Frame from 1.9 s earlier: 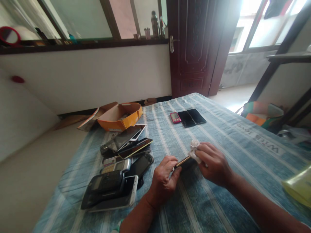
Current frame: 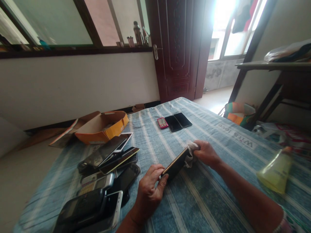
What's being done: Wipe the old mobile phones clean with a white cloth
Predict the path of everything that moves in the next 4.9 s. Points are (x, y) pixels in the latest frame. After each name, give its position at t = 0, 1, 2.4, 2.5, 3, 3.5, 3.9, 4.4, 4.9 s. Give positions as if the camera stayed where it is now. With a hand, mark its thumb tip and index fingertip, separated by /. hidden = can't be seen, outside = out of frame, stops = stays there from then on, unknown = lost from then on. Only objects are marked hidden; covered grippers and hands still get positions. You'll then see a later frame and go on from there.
gold-edged smartphone with black screen: (175, 166) (175, 168) (163, 180) (164, 179) (163, 179) (163, 170) (157, 176) (158, 173) (161, 174)
white cloth: (191, 153) (190, 155) (162, 164) (166, 158) (166, 160) (175, 141) (151, 165) (159, 154) (158, 158)
left hand: (165, 175)/(169, 174) (164, 173)/(169, 173) (158, 173)/(163, 170) (157, 172)/(162, 169) (157, 170)/(161, 164) (155, 166)/(158, 163) (153, 168)/(157, 171) (159, 164)/(162, 164) (160, 167)/(163, 169)
right hand: (197, 152)/(197, 153) (189, 153)/(188, 151) (161, 165)/(163, 164) (165, 160)/(169, 160) (169, 157)/(175, 157) (181, 142)/(174, 141) (156, 175)/(146, 175) (163, 157)/(153, 159) (166, 160)/(154, 161)

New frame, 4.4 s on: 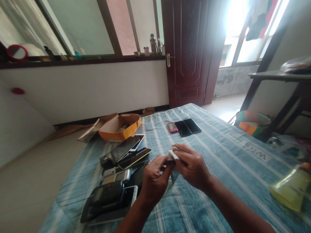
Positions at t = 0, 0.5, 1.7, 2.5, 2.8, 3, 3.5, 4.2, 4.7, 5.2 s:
gold-edged smartphone with black screen: (172, 171) (174, 173) (174, 165) (179, 180) (188, 188) (188, 188) (182, 189) (190, 190) (193, 191) (191, 194)
white cloth: (173, 155) (173, 158) (178, 148) (177, 164) (178, 165) (180, 162) (176, 169) (181, 162) (185, 168) (181, 176)
left hand: (173, 163)/(175, 164) (174, 166)/(176, 169) (171, 165)/(173, 159) (178, 170)/(179, 171) (177, 174)/(177, 180) (175, 178)/(176, 180) (177, 188)/(173, 167) (182, 190)/(175, 168) (178, 180)/(178, 169) (178, 181)/(173, 166)
right hand: (177, 157)/(168, 158) (180, 160)/(169, 160) (182, 151)/(174, 151) (181, 173)/(174, 170) (185, 173)/(178, 176) (187, 172)/(180, 176) (177, 181)/(172, 181) (188, 169)/(182, 172) (184, 165)/(182, 167) (178, 170)/(175, 169)

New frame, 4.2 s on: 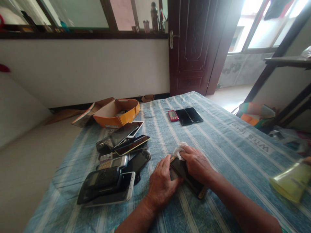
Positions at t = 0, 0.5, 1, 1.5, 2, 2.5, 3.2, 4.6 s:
white cloth: (180, 151) (183, 157) (179, 165) (179, 165) (180, 165) (180, 170) (180, 169) (180, 158)
left hand: (179, 177)/(173, 156) (176, 168)/(177, 157) (176, 169)/(172, 155) (176, 167)/(176, 157) (175, 167)/(177, 157) (172, 162)/(176, 167) (173, 164)/(173, 165) (172, 162)/(173, 168)
right hand: (186, 158)/(179, 160) (183, 154)/(181, 156) (178, 159)/(174, 158) (179, 177)/(172, 169) (180, 160)/(175, 160) (181, 159)/(174, 167) (181, 163)/(174, 163) (184, 152)/(177, 153)

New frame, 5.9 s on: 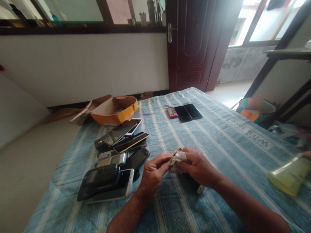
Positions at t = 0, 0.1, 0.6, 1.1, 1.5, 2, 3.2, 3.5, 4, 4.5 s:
gold-edged smartphone with black screen: (188, 177) (188, 177) (188, 170) (177, 169) (185, 173) (185, 172) (186, 173) (186, 173) (188, 172) (186, 176)
white cloth: (178, 161) (178, 163) (189, 143) (173, 155) (178, 150) (177, 150) (178, 151) (177, 152) (183, 150) (176, 154)
left hand: (172, 162)/(176, 159) (172, 163)/(176, 160) (172, 162)/(170, 157) (176, 171)/(167, 148) (176, 171)/(169, 148) (176, 171)/(168, 148) (173, 160)/(171, 163) (174, 162)/(172, 164) stops
right hand: (176, 162)/(175, 167) (176, 165)/(175, 169) (188, 145)/(183, 146) (176, 162)/(169, 163) (181, 157)/(174, 158) (180, 157)/(173, 157) (183, 155)/(176, 156) (182, 157)/(176, 159) (187, 156)/(183, 157) (182, 158)/(178, 162)

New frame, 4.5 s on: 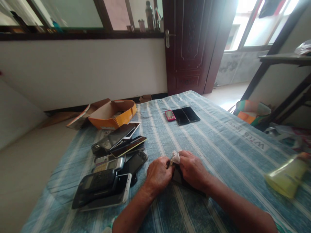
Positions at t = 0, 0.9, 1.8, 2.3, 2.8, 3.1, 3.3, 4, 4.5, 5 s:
gold-edged smartphone with black screen: (185, 180) (191, 182) (175, 161) (175, 153) (176, 152) (176, 151) (177, 151) (172, 168) (179, 144) (173, 159)
white cloth: (175, 158) (195, 161) (184, 145) (179, 139) (176, 135) (177, 134) (182, 130) (178, 147) (184, 130) (175, 151)
left hand: (172, 165)/(171, 170) (174, 171)/(171, 175) (163, 149)/(163, 144) (169, 145)/(169, 139) (174, 144)/(176, 137) (174, 144)/(176, 138) (174, 145)/(176, 140) (164, 149)/(170, 146) (171, 139)/(173, 132) (161, 161)/(164, 152)
right hand: (180, 162)/(176, 166) (195, 161)/(193, 158) (186, 143)/(183, 140) (182, 137)/(178, 133) (181, 141)/(169, 135) (181, 138)/(170, 136) (185, 134)/(175, 135) (175, 150)/(176, 157) (186, 135)/(178, 129) (181, 155)/(171, 150)

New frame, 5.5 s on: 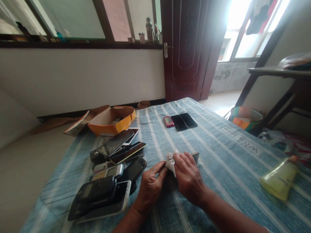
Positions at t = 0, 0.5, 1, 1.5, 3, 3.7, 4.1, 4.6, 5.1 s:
gold-edged smartphone with black screen: (181, 164) (176, 164) (173, 158) (169, 161) (176, 163) (174, 165) (177, 160) (175, 163) (176, 162)
white cloth: (171, 163) (186, 149) (187, 145) (171, 153) (166, 160) (177, 151) (166, 163) (176, 160) (192, 151)
left hand: (168, 168)/(170, 162) (165, 166)/(167, 162) (163, 166)/(164, 161) (162, 164)/(163, 161) (170, 177)/(163, 159) stops
right hand: (178, 169)/(169, 162) (192, 153)/(183, 148) (192, 150)/(184, 142) (176, 160)/(168, 155) (166, 168)/(164, 168) (180, 156)/(174, 155) (168, 172)/(164, 171) (180, 167)/(173, 163) (197, 158)/(188, 152)

